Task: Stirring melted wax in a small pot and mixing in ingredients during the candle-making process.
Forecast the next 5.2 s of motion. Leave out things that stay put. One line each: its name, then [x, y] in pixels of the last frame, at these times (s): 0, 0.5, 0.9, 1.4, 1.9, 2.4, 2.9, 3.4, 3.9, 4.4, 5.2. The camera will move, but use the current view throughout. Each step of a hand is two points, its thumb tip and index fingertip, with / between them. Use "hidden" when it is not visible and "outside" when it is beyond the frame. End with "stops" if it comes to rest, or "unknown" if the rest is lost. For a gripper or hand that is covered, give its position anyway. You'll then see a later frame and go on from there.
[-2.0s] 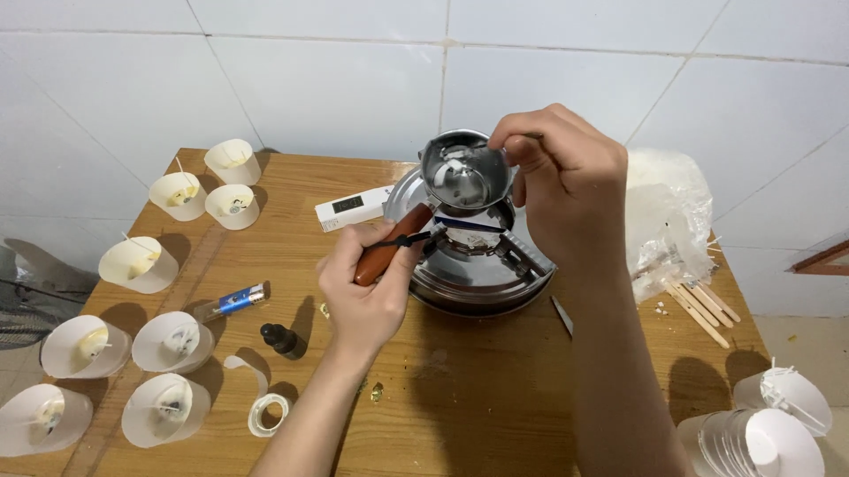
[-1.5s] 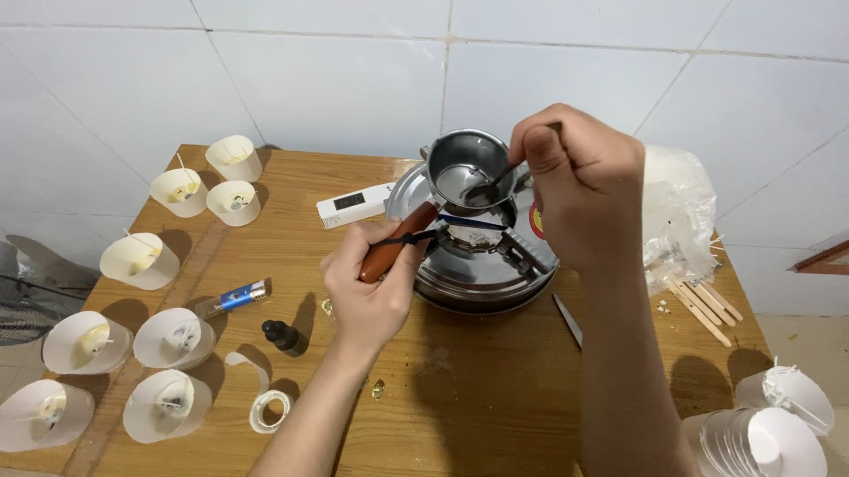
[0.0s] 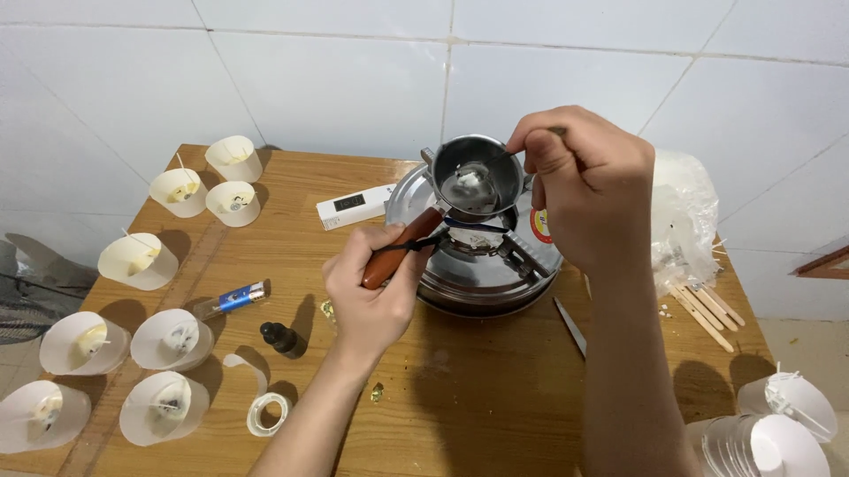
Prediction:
small steel pot with wooden handle: [472, 180] [473, 177] [473, 178] [466, 176] [457, 172] [465, 177] stops
dark long-handled spoon: [507, 151] [521, 139] [522, 144] [521, 138] [506, 164] [493, 155] [495, 149] [517, 150] [521, 141] [516, 156] [518, 151]
right hand: [540, 126]/[516, 156] [575, 109]/[541, 140] [573, 109]/[542, 141] [570, 109]/[536, 125] [543, 129]/[515, 154] [529, 133]/[504, 147] [532, 135]/[506, 145] [552, 125]/[524, 146] [555, 121]/[531, 137] [546, 125]/[524, 145] [549, 132]/[559, 146]

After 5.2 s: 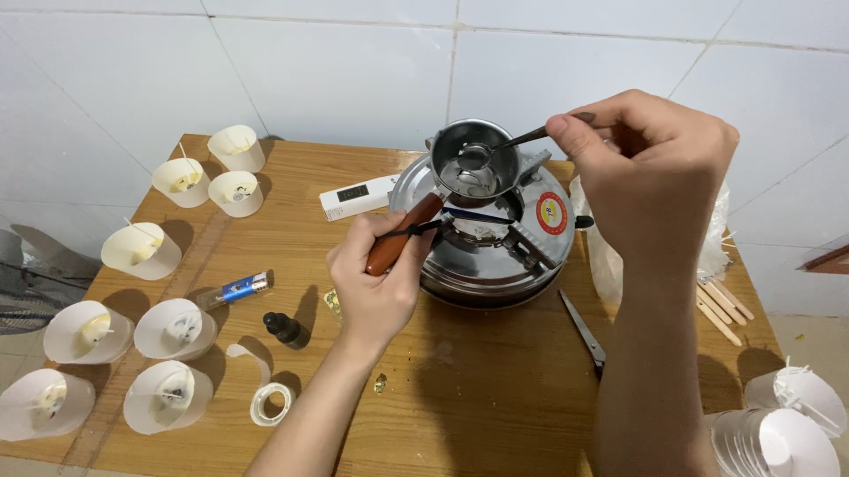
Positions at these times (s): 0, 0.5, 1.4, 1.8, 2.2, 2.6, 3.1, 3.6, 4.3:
dark long-handled spoon: [525, 138] [533, 144] [516, 152] [510, 127] [523, 128] [521, 131] [520, 131] [520, 133] [527, 132]
right hand: [557, 119]/[568, 133] [565, 104]/[565, 125] [552, 109]/[539, 134] [549, 106]/[531, 118] [560, 102]/[539, 118] [558, 104]/[538, 117] [556, 104]/[535, 120] [558, 105]/[539, 118] [577, 101]/[555, 108]

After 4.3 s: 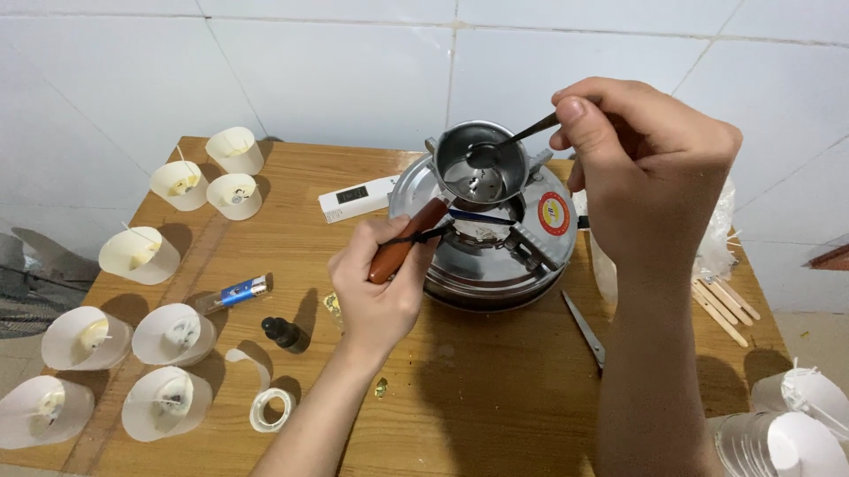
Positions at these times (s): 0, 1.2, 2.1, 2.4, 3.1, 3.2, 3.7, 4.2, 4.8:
dark long-handled spoon: [528, 133] [526, 121] [518, 144] [528, 130] [531, 130] [522, 121] [532, 143] [507, 149] [508, 120]
right hand: [579, 100]/[557, 107] [555, 91]/[537, 106] [556, 100]/[539, 121] [564, 97]/[545, 114] [572, 93]/[551, 105] [568, 92]/[543, 102] [575, 100]/[550, 120] [552, 108]/[525, 127] [561, 98]/[529, 104]

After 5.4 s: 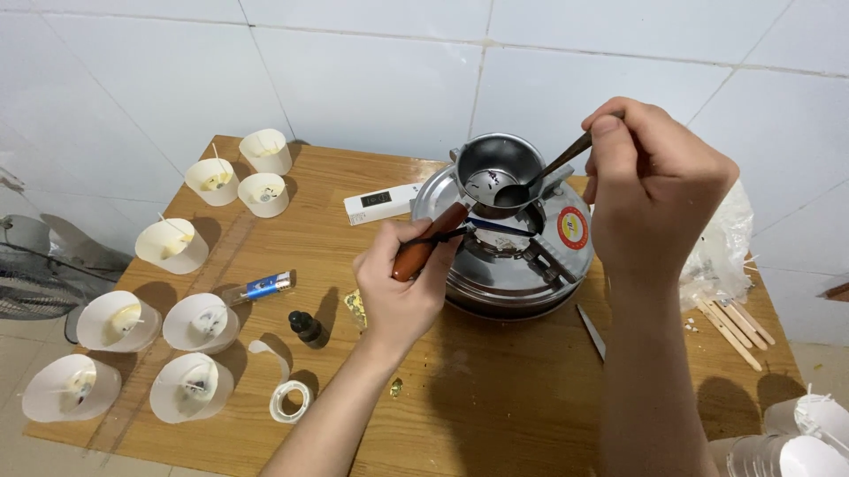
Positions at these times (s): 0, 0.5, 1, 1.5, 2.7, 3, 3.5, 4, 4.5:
dark long-handled spoon: [561, 159] [535, 163] [547, 136] [563, 148] [563, 151] [578, 172] [546, 138] [556, 133] [566, 141]
right hand: [613, 121]/[582, 137] [582, 132]/[553, 143] [592, 120]/[560, 129] [616, 119]/[582, 129] [579, 128]/[553, 140] [597, 124]/[569, 142] [576, 130]/[550, 134] [590, 121]/[565, 127] [609, 111]/[578, 125]

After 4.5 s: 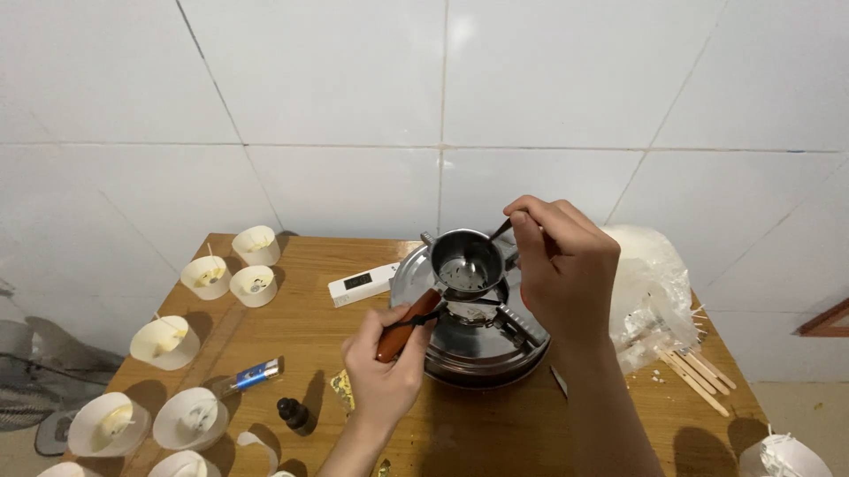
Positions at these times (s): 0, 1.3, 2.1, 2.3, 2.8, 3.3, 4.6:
dark long-handled spoon: [497, 233] [498, 240] [493, 244] [505, 254] [496, 251] [502, 241] [496, 235]
right hand: [524, 211]/[506, 220] [534, 222]/[515, 226] [521, 227]/[506, 231] [535, 223]/[520, 230] [527, 224]/[509, 236] [539, 214]/[517, 224] [527, 217]/[512, 216]

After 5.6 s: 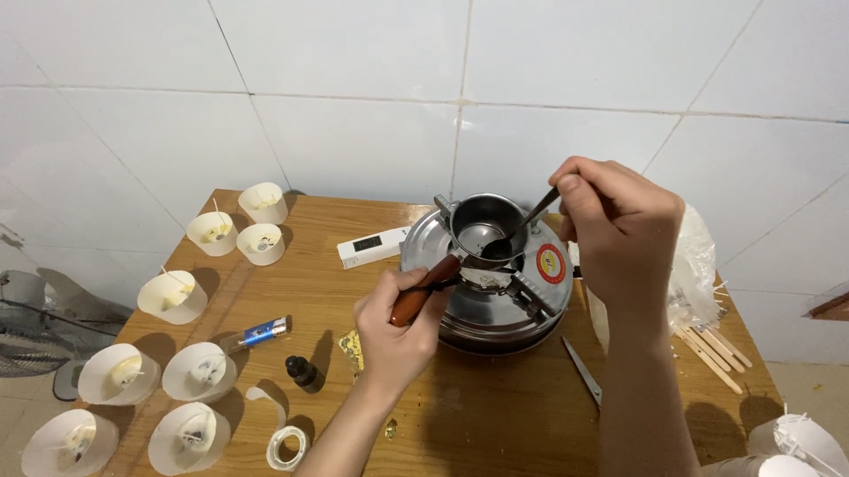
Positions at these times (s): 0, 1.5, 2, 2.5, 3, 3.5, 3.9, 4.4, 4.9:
dark long-handled spoon: [536, 211] [518, 214] [513, 194] [537, 207] [529, 211] [526, 205] [530, 186] [537, 195] [537, 213]
right hand: [572, 174]/[556, 182] [550, 180]/[535, 190] [548, 175]/[532, 178] [570, 170]/[552, 176] [565, 172]/[546, 180] [553, 180]/[535, 195] [577, 166]/[551, 168] [581, 171]/[555, 178] [577, 181]/[553, 194]

